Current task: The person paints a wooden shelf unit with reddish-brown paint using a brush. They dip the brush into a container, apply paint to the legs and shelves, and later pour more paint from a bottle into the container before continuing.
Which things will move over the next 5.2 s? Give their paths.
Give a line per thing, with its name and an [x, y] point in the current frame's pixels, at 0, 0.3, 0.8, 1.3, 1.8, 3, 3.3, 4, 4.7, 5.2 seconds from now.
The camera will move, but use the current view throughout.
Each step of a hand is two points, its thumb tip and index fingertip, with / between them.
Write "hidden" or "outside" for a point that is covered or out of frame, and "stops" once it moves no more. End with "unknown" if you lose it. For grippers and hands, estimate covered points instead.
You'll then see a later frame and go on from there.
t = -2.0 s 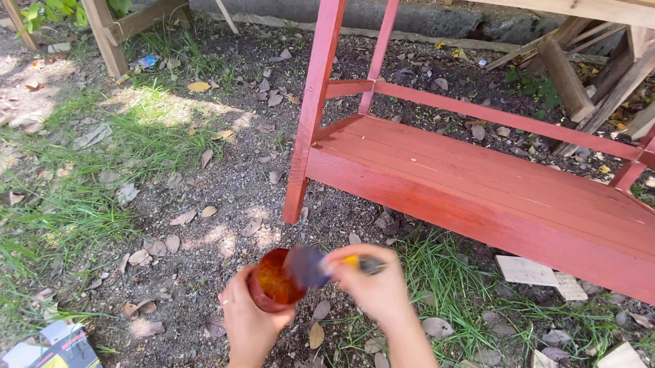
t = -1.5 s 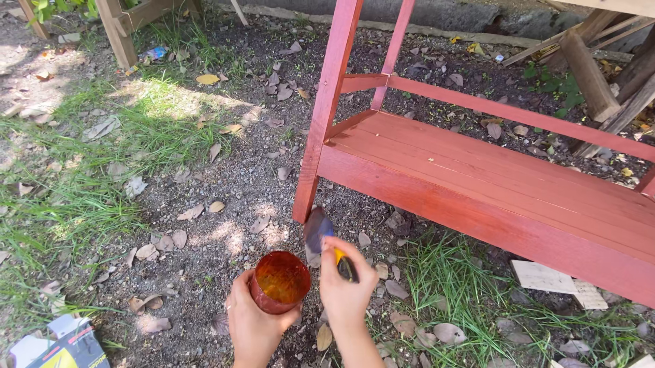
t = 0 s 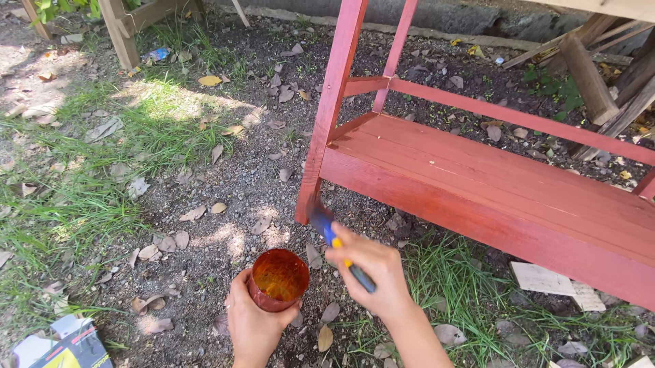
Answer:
red-stained plastic paint cup: [277, 280] [273, 279] [271, 283] [288, 288] [416, 321] outside [541, 362] [508, 342] [533, 355] [540, 355]
paintbrush with blue, yellow and black handle: [337, 242] [339, 227] [324, 227] [349, 273] [427, 331] outside outside outside outside outside
left hand: [297, 303]/[249, 271] [292, 302]/[244, 272] [293, 304]/[241, 273] [306, 310]/[259, 271] [419, 350]/[400, 290] outside/[531, 335] outside/[513, 320] outside/[486, 301] outside/[511, 317] outside/[514, 315]
right hand: [336, 259]/[331, 251] [347, 249]/[339, 243] [336, 252]/[329, 246] [350, 289]/[345, 284] [413, 330]/[412, 320] outside outside outside outside outside

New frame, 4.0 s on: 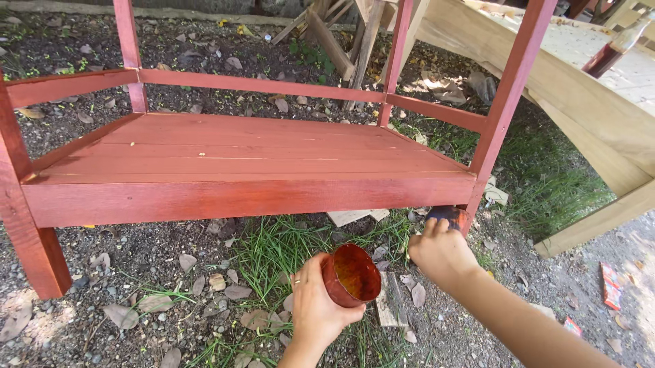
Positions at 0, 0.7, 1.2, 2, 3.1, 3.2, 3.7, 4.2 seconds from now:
red-stained plastic paint cup: [351, 275] [368, 274] [372, 271] [369, 284] [379, 282] [374, 280] [369, 275] [376, 269]
paintbrush with blue, yellow and black handle: [440, 225] [445, 220] [457, 233] [415, 286] [439, 244] [435, 257] [441, 272] [413, 271]
left hand: [360, 307]/[326, 252] [376, 308]/[346, 255] [380, 307]/[348, 252] [369, 314]/[352, 255] [377, 317]/[363, 252] [372, 314]/[358, 251] [365, 310]/[354, 245] [360, 295]/[382, 237]
right hand: [431, 251]/[433, 247] [440, 249]/[435, 245] [460, 265]/[455, 255] [416, 295]/[409, 284] [442, 270]/[438, 263] [442, 276]/[436, 270] [442, 286]/[438, 274] [401, 263]/[401, 259]

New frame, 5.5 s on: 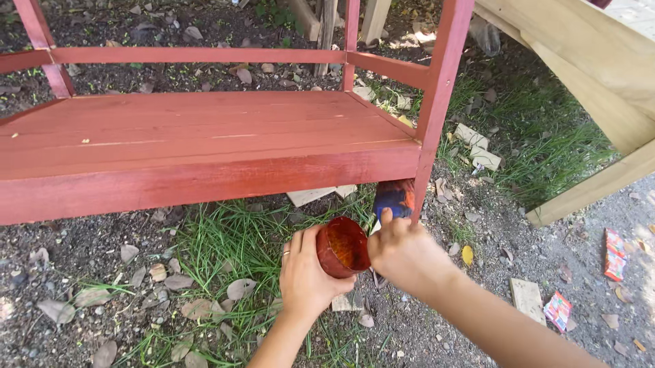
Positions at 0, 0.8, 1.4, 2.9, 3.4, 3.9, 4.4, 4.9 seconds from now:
red-stained plastic paint cup: [343, 247] [318, 254] [319, 257] [350, 249] [344, 244] [341, 245] [354, 203] [337, 221]
paintbrush with blue, yellow and black handle: [389, 213] [378, 216] [388, 262] [449, 244] [453, 228] [406, 256] [467, 70] [444, 251]
left hand: [349, 281]/[322, 229] [325, 288]/[294, 232] [325, 290]/[295, 234] [362, 282]/[327, 222] [358, 277]/[320, 217] [354, 276]/[318, 215] [377, 239]/[328, 174] [361, 255]/[304, 192]
right hand: [391, 250]/[392, 238] [387, 222]/[385, 208] [395, 271]/[392, 258] [443, 245]/[444, 228] [433, 230]/[441, 208] [401, 264]/[399, 244] [451, 88]/[461, 58] [432, 253]/[432, 232]

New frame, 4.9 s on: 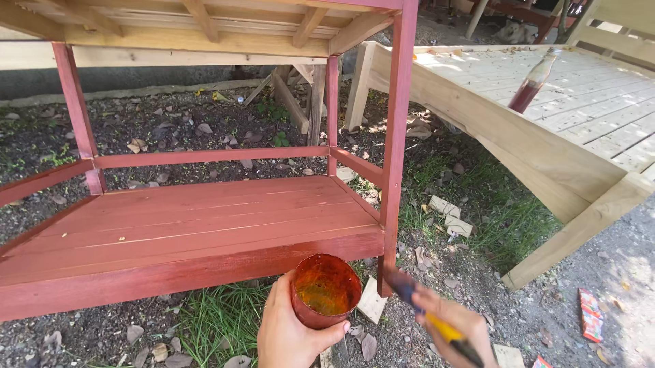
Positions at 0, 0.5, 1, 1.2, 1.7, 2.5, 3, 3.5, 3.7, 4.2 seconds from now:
red-stained plastic paint cup: [324, 291] [313, 300] [289, 336] [279, 343] [258, 358] [152, 366] outside outside outside outside
paintbrush with blue, yellow and black handle: [430, 315] [418, 234] [352, 277] [399, 264] [382, 272] [295, 305] [387, 284] [259, 332] [391, 302] [120, 343]
left hand: [347, 324]/[296, 265] [335, 331]/[287, 276] [306, 359]/[256, 301] outside/[239, 311] outside/[220, 326] outside/[95, 344] outside outside outside outside
right hand: [419, 318]/[416, 297] [404, 244]/[407, 223] [351, 288]/[347, 266] [396, 271]/[387, 252] [377, 276]/[377, 259] [282, 306]/[287, 304] [371, 284]/[387, 282] [244, 339]/[258, 326] [371, 298]/[385, 297] [106, 358]/[122, 330]

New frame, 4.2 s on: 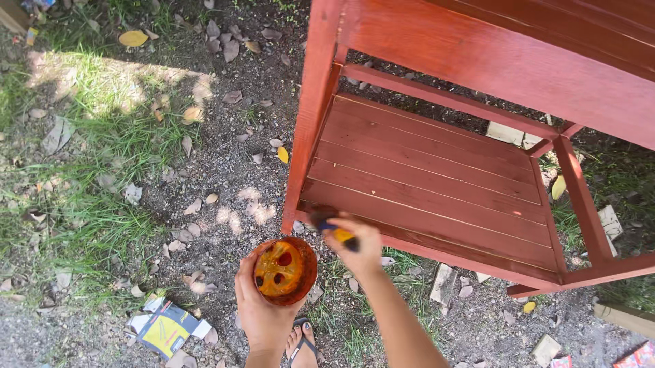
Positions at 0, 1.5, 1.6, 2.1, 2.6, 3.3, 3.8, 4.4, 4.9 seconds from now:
red-stained plastic paint cup: [283, 271] [305, 266] [315, 267] [388, 291] [461, 303] [428, 277] [367, 261] [345, 272] [338, 277]
paintbrush with blue, yellow and black handle: [335, 228] [360, 236] [390, 244] [512, 274] [545, 347] [473, 313] [437, 279] [446, 276] [466, 253]
left hand: [305, 290]/[252, 254] [325, 287]/[277, 244] [332, 289]/[287, 244] [402, 315]/[362, 268] [470, 323]/[447, 278] [424, 298]/[446, 271] [378, 285]/[347, 245] [360, 293]/[323, 256] [352, 299]/[313, 261]
right hand: [328, 234]/[335, 219] [351, 240]/[358, 229] [381, 249]/[388, 239] [503, 276]/[514, 270] [535, 326]/[517, 327] [465, 296]/[446, 302] [433, 281]/[440, 265] [440, 280]/[450, 266] [458, 249]/[460, 251]

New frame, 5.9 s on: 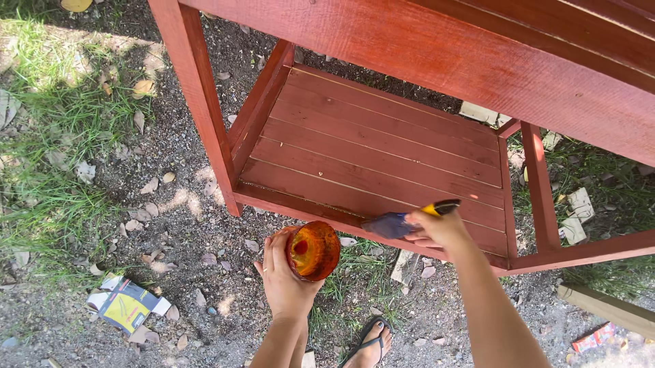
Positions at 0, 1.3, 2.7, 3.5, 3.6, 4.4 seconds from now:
red-stained plastic paint cup: [312, 251] [270, 248] [362, 264] [368, 270] [373, 271] [389, 277]
paintbrush with blue, yellow and black handle: [412, 219] [415, 222] [451, 242] [421, 264] [449, 272] [439, 261]
left hand: [327, 269]/[287, 233] [290, 263]/[243, 239] [377, 281]/[339, 246] [382, 286]/[345, 254] [386, 290]/[352, 255] [405, 294]/[369, 259]
right hand: [409, 215]/[409, 217] [409, 217]/[410, 218] [450, 243]/[453, 238] [428, 288]/[424, 256] [440, 275]/[451, 261] [433, 283]/[443, 251]

